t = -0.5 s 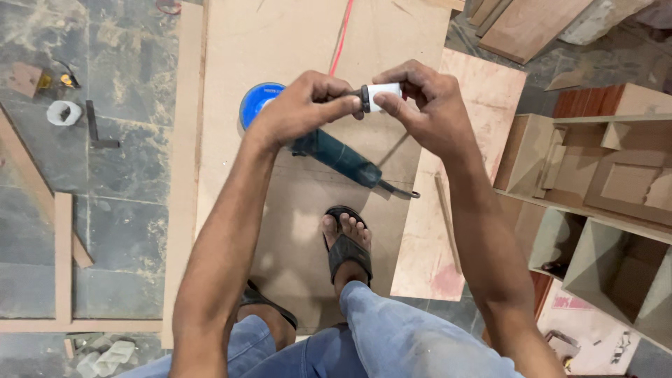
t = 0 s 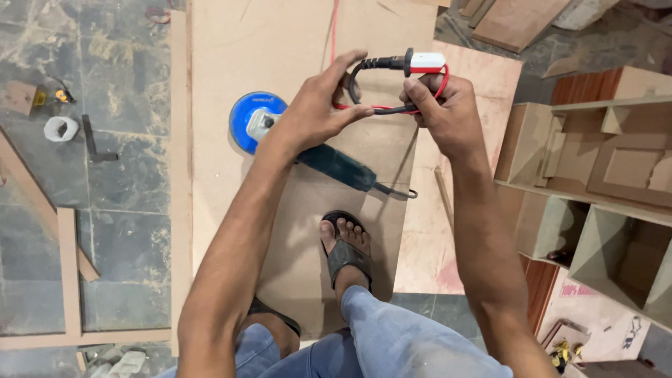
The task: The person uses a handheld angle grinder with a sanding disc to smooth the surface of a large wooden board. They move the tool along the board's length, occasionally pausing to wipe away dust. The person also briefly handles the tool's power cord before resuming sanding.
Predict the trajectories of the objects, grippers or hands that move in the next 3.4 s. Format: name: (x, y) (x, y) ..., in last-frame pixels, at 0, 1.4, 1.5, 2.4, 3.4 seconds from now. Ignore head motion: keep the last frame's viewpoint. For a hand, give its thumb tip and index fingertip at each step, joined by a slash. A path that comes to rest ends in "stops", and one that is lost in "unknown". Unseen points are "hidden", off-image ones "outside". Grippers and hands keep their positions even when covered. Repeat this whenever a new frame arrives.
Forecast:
black power plug with cord: (397, 63) (380, 87) (382, 88) (392, 88) (384, 76)
white and red socket with red wire: (427, 63) (410, 86) (413, 84) (414, 85) (412, 70)
left hand: (373, 114)/(365, 49) (360, 120)/(358, 85) (363, 122)/(359, 92) (366, 123)/(360, 89) (363, 106)/(353, 77)
right hand: (410, 84)/(406, 101) (414, 103)/(419, 75) (413, 97)/(417, 76) (419, 74)/(409, 77) (411, 69)/(411, 66)

